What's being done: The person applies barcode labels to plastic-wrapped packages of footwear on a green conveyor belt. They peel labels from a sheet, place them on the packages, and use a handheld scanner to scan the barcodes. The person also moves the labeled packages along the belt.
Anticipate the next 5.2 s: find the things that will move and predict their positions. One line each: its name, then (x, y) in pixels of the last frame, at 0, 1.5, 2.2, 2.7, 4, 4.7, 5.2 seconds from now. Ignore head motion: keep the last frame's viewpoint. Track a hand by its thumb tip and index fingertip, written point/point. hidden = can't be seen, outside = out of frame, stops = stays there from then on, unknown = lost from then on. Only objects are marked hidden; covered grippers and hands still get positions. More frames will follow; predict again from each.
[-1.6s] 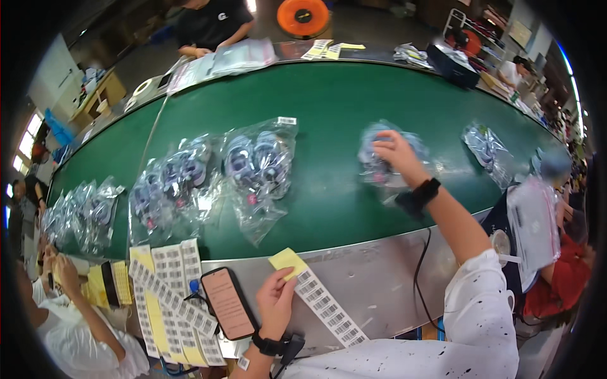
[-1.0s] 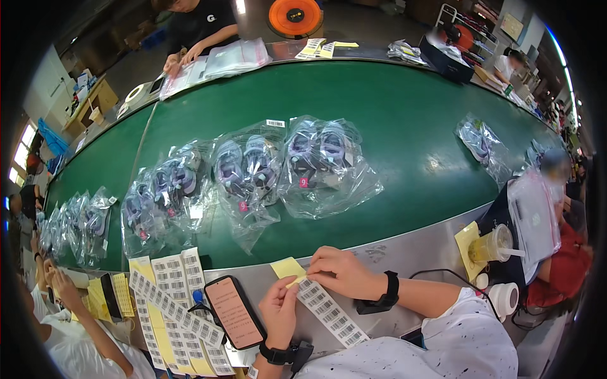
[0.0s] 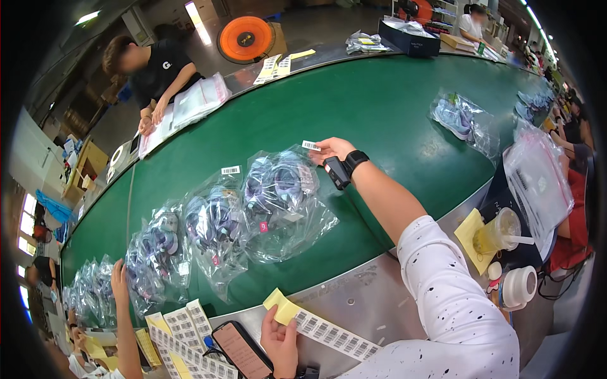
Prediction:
plastic bag of blue-purple shoes: (462, 121) (388, 164) (303, 190) stops
barcode label strip with yellow backing: (320, 329) (326, 321) (327, 325) (328, 310) (326, 309) (332, 311) (334, 310)
white barcode label: (301, 317) (310, 312) (292, 323) (315, 120) (328, 137) (275, 248) (275, 248)
left hand: (295, 321)/(277, 305) (305, 315)/(289, 300) (309, 316)/(300, 303) (316, 309)/(296, 292) (315, 309)/(290, 291) (325, 301)/(322, 292) (327, 302)/(319, 288)
right hand: (319, 144)/(315, 148) (375, 151)/(368, 146) (317, 306)/(315, 303) (332, 129)/(336, 120) (337, 136)/(337, 129) (334, 296)/(329, 290) (338, 293)/(336, 292)

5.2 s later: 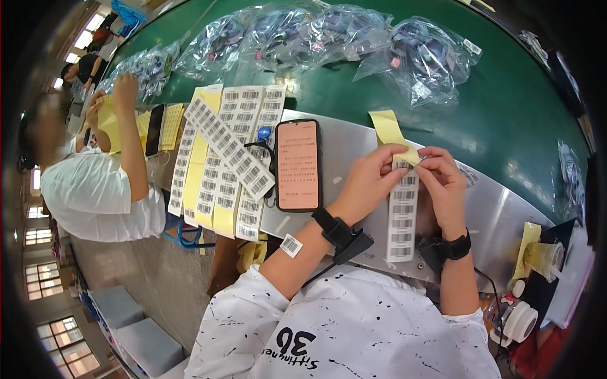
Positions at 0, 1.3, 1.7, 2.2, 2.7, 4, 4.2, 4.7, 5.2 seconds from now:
white barcode label: (402, 164) (412, 131) (418, 128) (425, 128) (424, 127) stops
left hand: (402, 171)/(404, 152) (290, 134)/(293, 111) (370, 165)/(374, 147) (400, 179)/(397, 174) stops
right hand: (422, 169)/(421, 166) (420, 168)/(422, 142) (425, 165)/(428, 139) (430, 162)/(434, 136) stops

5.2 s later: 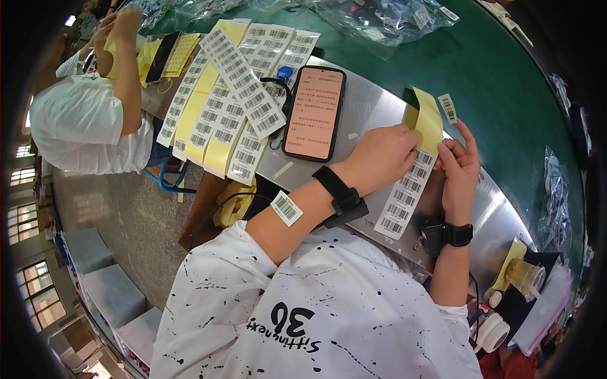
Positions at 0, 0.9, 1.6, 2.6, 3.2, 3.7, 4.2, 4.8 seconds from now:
barcode label strip with yellow backing: (423, 161) (419, 162) (419, 161) (416, 165) (439, 133) (442, 138) stops
white barcode label: (448, 108) (447, 108) (447, 109) (446, 107) (349, 204) (334, 191) stops
left hand: (411, 151)/(408, 149) (410, 152)/(406, 149) (411, 152)/(408, 149) (421, 150)/(415, 136) (440, 106)/(431, 103) (438, 115)/(432, 113) stops
right hand: (442, 146)/(453, 121) (439, 146)/(451, 121) (439, 147)/(451, 122) (438, 149)/(450, 121) (415, 221)/(379, 207) (395, 211)/(360, 199) (395, 209)/(360, 196) (391, 208)/(357, 194)

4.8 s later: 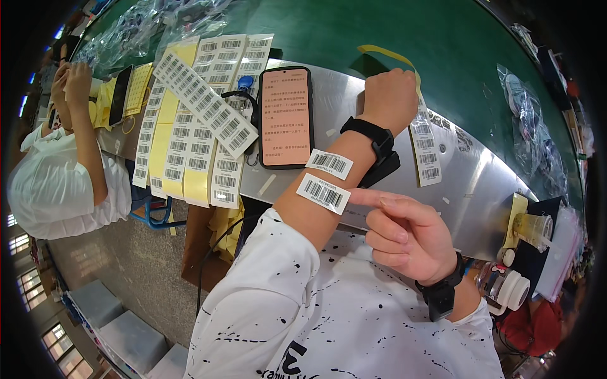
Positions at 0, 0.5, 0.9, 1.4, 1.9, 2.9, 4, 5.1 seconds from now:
barcode label strip with yellow backing: (419, 114) (419, 113) (419, 113) (417, 103) (416, 86) (392, 143) (401, 151) (239, 211)
white barcode label: (323, 193) (323, 194) (323, 195) (240, 135) (329, 103) (461, 83) (440, 67) (217, 41)
white barcode label: (329, 164) (329, 164) (329, 164) hidden hidden (426, 118) (392, 107) (175, 141)
left hand: (411, 89)/(404, 89) (410, 89)/(403, 89) (409, 90)/(403, 89) (410, 90)/(402, 89) (409, 92)/(402, 92) (392, 110)/(396, 116) (398, 132)/(405, 122) (236, 236)/(230, 238)
right hand: (388, 199)/(349, 194) (386, 200)/(350, 194) (390, 200)/(351, 197) (323, 145)/(268, 130) (319, 163)/(296, 156) (480, 128)/(464, 99) (458, 130)/(445, 90) (240, 108)/(255, 47)

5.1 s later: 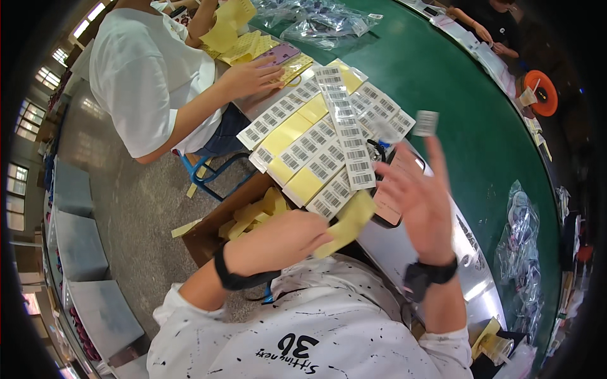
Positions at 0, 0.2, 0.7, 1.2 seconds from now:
barcode label strip with yellow backing: (347, 224) (295, 210) (239, 167) (247, 160)
white barcode label: (426, 123) (334, 120) (317, 124) (314, 124)
white barcode label: (328, 142) (299, 130) (279, 139) (279, 139)
left hand: (334, 240)/(321, 238) (274, 235)/(270, 228) (240, 198)/(237, 194) (246, 187)/(262, 150)
right hand: (427, 176)/(429, 138) (329, 152)/(342, 130) (297, 155)/(323, 136) (297, 156)/(322, 138)

